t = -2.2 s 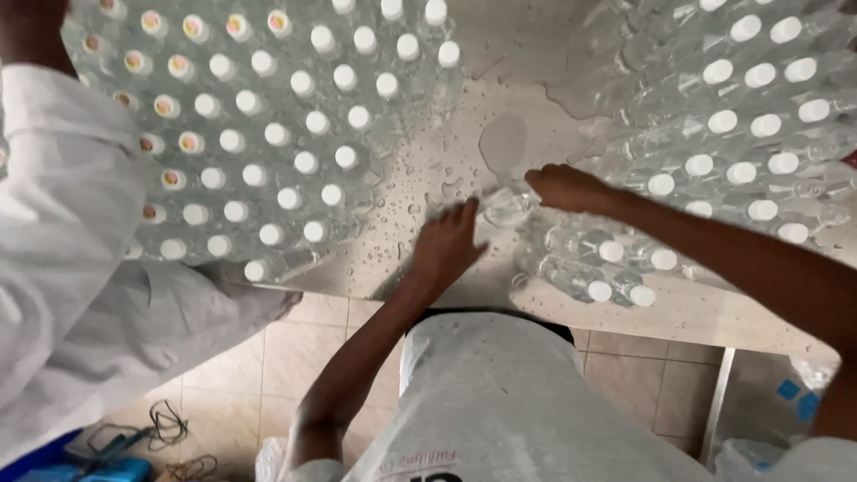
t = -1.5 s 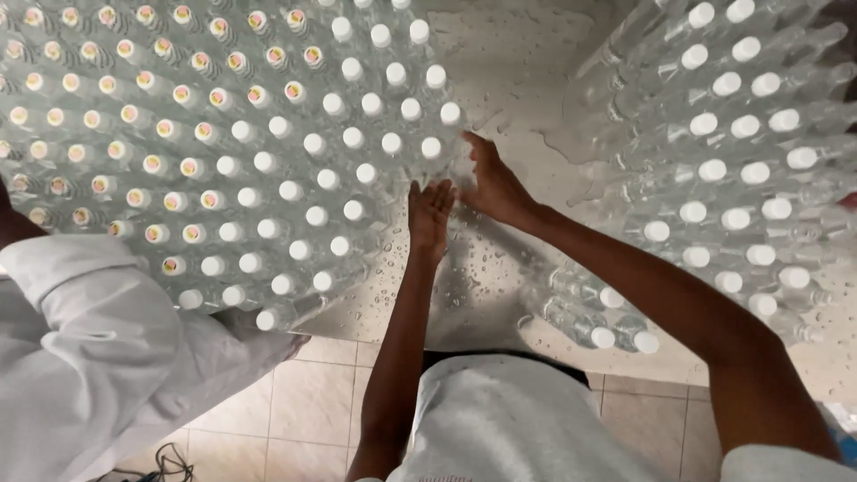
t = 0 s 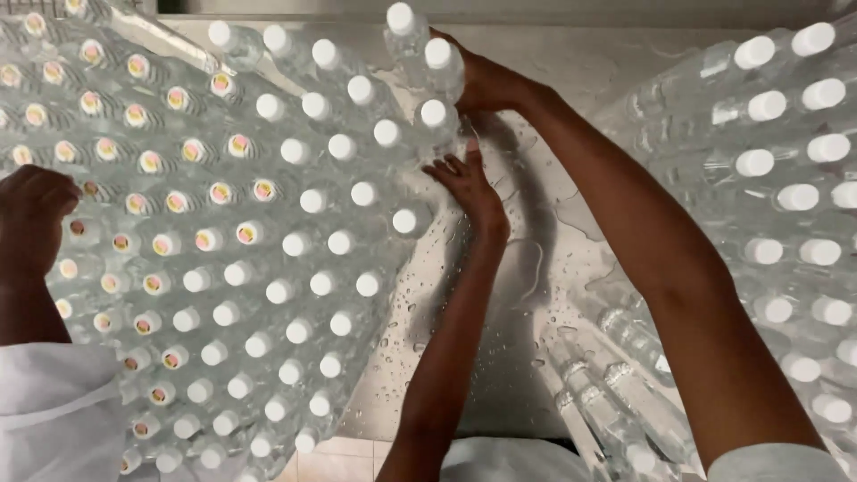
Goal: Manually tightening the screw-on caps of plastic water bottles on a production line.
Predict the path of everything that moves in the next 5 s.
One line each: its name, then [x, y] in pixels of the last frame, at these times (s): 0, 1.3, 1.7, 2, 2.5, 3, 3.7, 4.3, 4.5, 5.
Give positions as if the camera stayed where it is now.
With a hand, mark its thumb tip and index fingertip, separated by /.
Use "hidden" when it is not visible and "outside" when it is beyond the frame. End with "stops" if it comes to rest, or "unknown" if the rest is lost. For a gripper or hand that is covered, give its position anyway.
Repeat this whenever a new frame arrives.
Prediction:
clear white-capped water bottle: [635, 341] [635, 341] [635, 341] [635, 341] [598, 374] [526, 396] [492, 371] [503, 396] [503, 419] [523, 420]
clear white-capped water bottle: [437, 131] [396, 152] [396, 152] [396, 152] hidden hidden hidden hidden hidden hidden
clear white-capped water bottle: [445, 75] [415, 99] [413, 85] [413, 85] hidden hidden hidden hidden hidden hidden
left hand: [469, 148]/[422, 170] [480, 147]/[445, 140] [488, 293]/[477, 256] [444, 240]/[393, 221] [526, 369]/[530, 337] outside/[525, 409] [512, 413]/[507, 391] [520, 459]/[506, 400] outside/[509, 427] [510, 455]/[504, 407]
right hand: [426, 123]/[420, 25] [436, 100]/[436, 10] [529, 246]/[512, 208] [624, 443]/[617, 382] [588, 433]/[620, 383] outside/[542, 414] [563, 386]/[549, 350] [550, 400]/[539, 372] [553, 429]/[559, 402] [570, 407]/[607, 428]

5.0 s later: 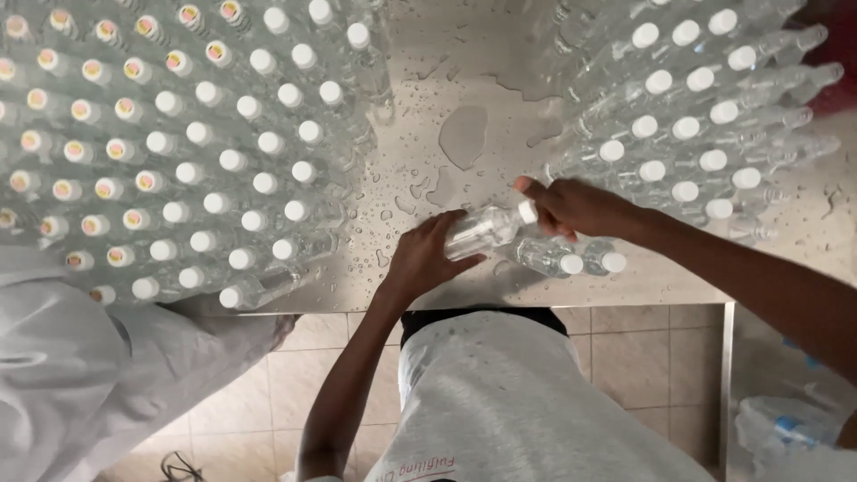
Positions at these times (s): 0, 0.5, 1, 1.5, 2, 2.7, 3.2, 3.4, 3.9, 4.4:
clear white-capped water bottle: [485, 232] [462, 288] [444, 252] [313, 312] [295, 278] stops
clear white-capped water bottle: [544, 254] [544, 254] [544, 254] [544, 254] [544, 254] [513, 273] [460, 231] [468, 231] [475, 234] [474, 284]
left hand: [475, 260]/[467, 214] [459, 317]/[477, 280] [435, 249]/[442, 229] [344, 293]/[306, 296] [314, 255]/[253, 307] [503, 310]/[510, 270] [475, 232]/[476, 227] [485, 234]/[486, 225] [488, 264]/[486, 231] [471, 307]/[482, 274]
right hand: [520, 190]/[552, 210] [516, 258]/[522, 242] [497, 238]/[518, 234] [524, 189]/[541, 213] [540, 258]/[532, 211] [526, 291]/[508, 236] [520, 202]/[511, 179] [513, 183]/[493, 162] [504, 192]/[508, 189] [510, 237]/[532, 239]

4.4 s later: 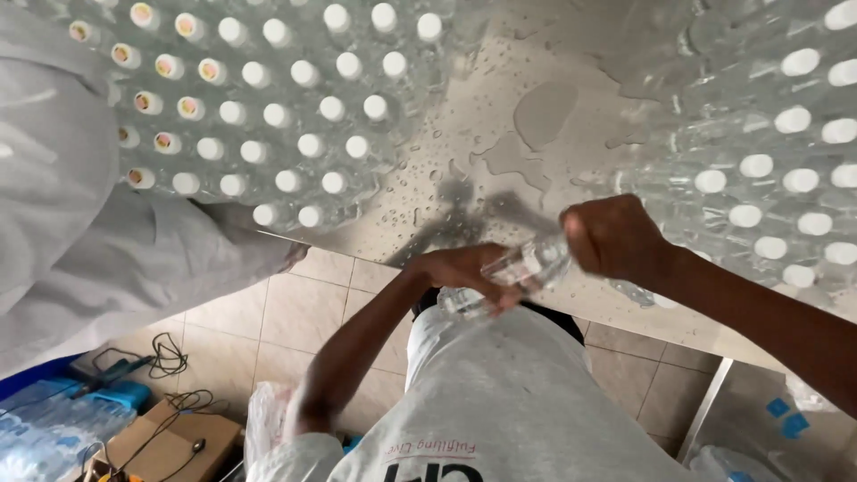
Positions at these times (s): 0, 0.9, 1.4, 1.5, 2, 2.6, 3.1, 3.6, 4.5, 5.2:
clear white-capped water bottle: [516, 274] [375, 231] [365, 221] stops
clear white-capped water bottle: [666, 182] [666, 182] [666, 182] [666, 182] [592, 217] [527, 208] [545, 226] [539, 251] [440, 206] [384, 194]
left hand: [508, 298]/[525, 267] [398, 232]/[343, 241] [414, 231]/[376, 237] [446, 234]/[424, 225] [580, 265]/[569, 185] [544, 224]/[529, 208] [543, 260]/[543, 225] [514, 287]/[539, 257] [465, 219]/[427, 194] [416, 213]/[413, 194]
right hand: [570, 238]/[588, 246] [584, 229]/[599, 251] [682, 207]/[731, 171] [663, 198]/[711, 165] [594, 228]/[618, 186] [600, 181]/[599, 165] [592, 192]/[588, 179] [594, 247]/[605, 205] [429, 201]/[435, 184] [643, 284]/[676, 250]

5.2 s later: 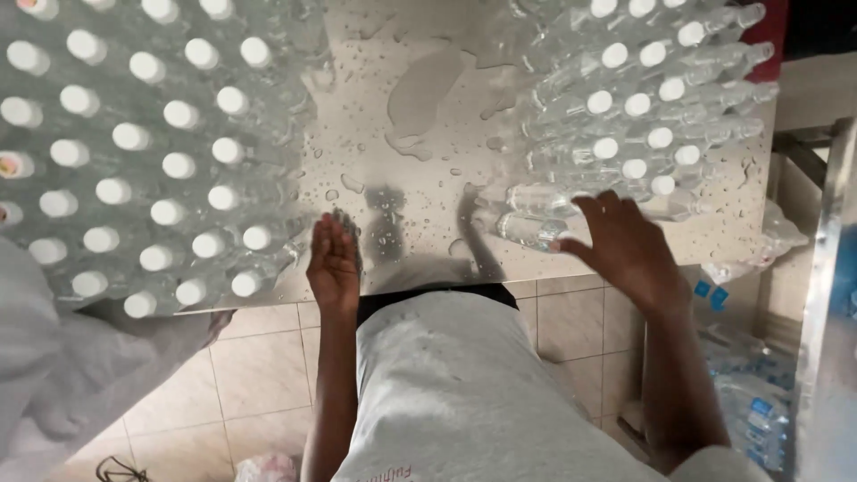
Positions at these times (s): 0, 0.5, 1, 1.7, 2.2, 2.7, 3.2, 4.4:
clear white-capped water bottle: [533, 233] [518, 235] [432, 220] [477, 196] [495, 212] [486, 232] [470, 289] [283, 192]
left hand: [328, 238]/[320, 220] [468, 257]/[462, 218] [451, 231]/[441, 215] [498, 204]/[483, 197] [507, 237]/[495, 207] [482, 266]/[478, 215] [452, 307]/[481, 290] [324, 204]/[312, 183]
right hand: [551, 238]/[569, 197] [518, 257]/[530, 228] [477, 193]/[485, 138] [536, 143]/[520, 129] [523, 159]/[506, 152] [519, 188]/[548, 195] [535, 262]/[518, 236] [380, 189]/[369, 162]

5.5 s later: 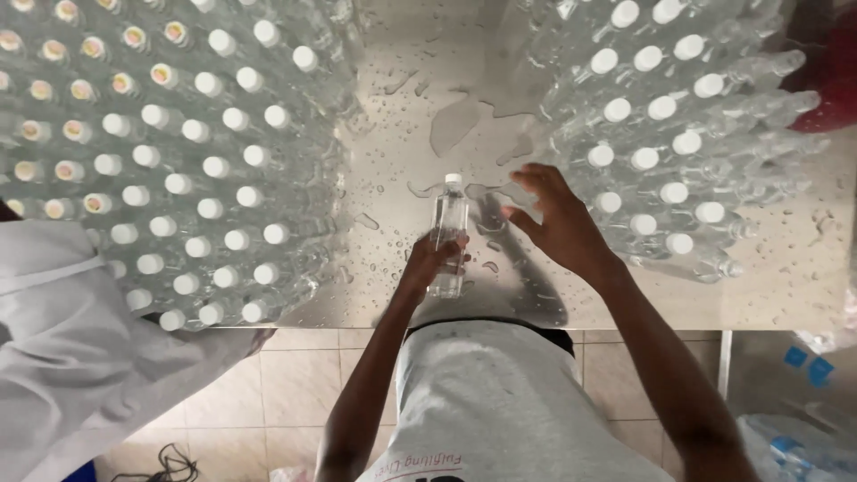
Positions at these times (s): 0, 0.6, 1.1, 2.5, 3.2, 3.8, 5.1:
clear white-capped water bottle: [449, 236] [439, 251] [467, 266] [319, 197] [305, 195] stops
clear white-capped water bottle: [574, 167] [574, 167] [574, 167] [574, 167] [574, 167] [489, 213] [476, 239]
left hand: [465, 243]/[457, 230] [447, 285]/[456, 240] [458, 309]/[478, 255] [397, 217]/[385, 195] [350, 205]/[341, 191] [503, 251]/[482, 201] [474, 279]/[470, 228]
right hand: [506, 211]/[513, 176] [488, 224]/[470, 209] [504, 231]/[535, 242] [294, 196]/[300, 182] [573, 176]/[603, 147] [488, 225]/[495, 174] [503, 198]/[543, 224]

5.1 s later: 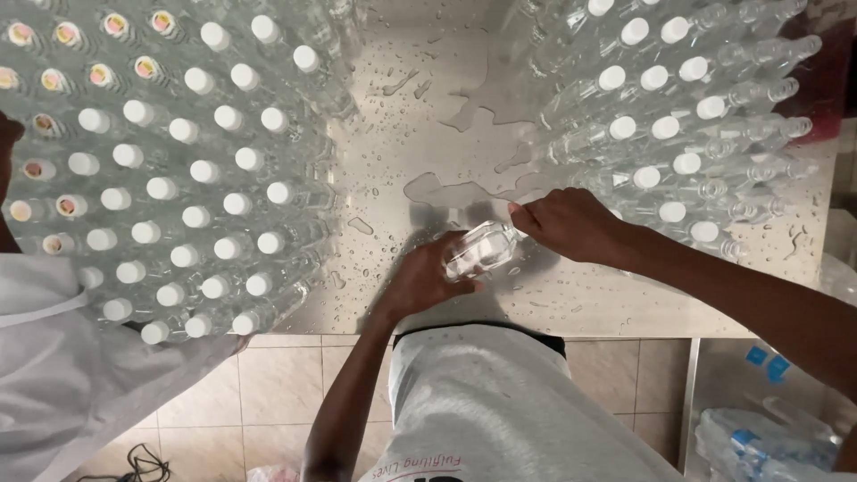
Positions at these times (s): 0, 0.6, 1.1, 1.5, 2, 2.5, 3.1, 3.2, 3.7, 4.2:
clear white-capped water bottle: [481, 250] [470, 251] [430, 188] [329, 173] [313, 167] stops
clear white-capped water bottle: [588, 142] [588, 142] [588, 142] [588, 142] [588, 142] [542, 178] [456, 236] [457, 238] [466, 241] [478, 243]
left hand: [478, 291]/[474, 238] [465, 288]/[472, 249] [437, 214]/[411, 168] [389, 209]/[385, 189] [360, 183]/[347, 165] [489, 237]/[470, 190] [469, 239]/[463, 224] [470, 238]/[463, 224] [476, 276]/[476, 230] [474, 275]/[472, 222]
right hand: [510, 210]/[548, 237] [503, 202]/[539, 229] [434, 157]/[443, 157] [302, 173]/[303, 148] [593, 145]/[611, 119] [554, 198]/[561, 151] [512, 212]/[512, 176] [512, 211]/[508, 182] [509, 217]/[506, 206] [512, 209]/[543, 230]

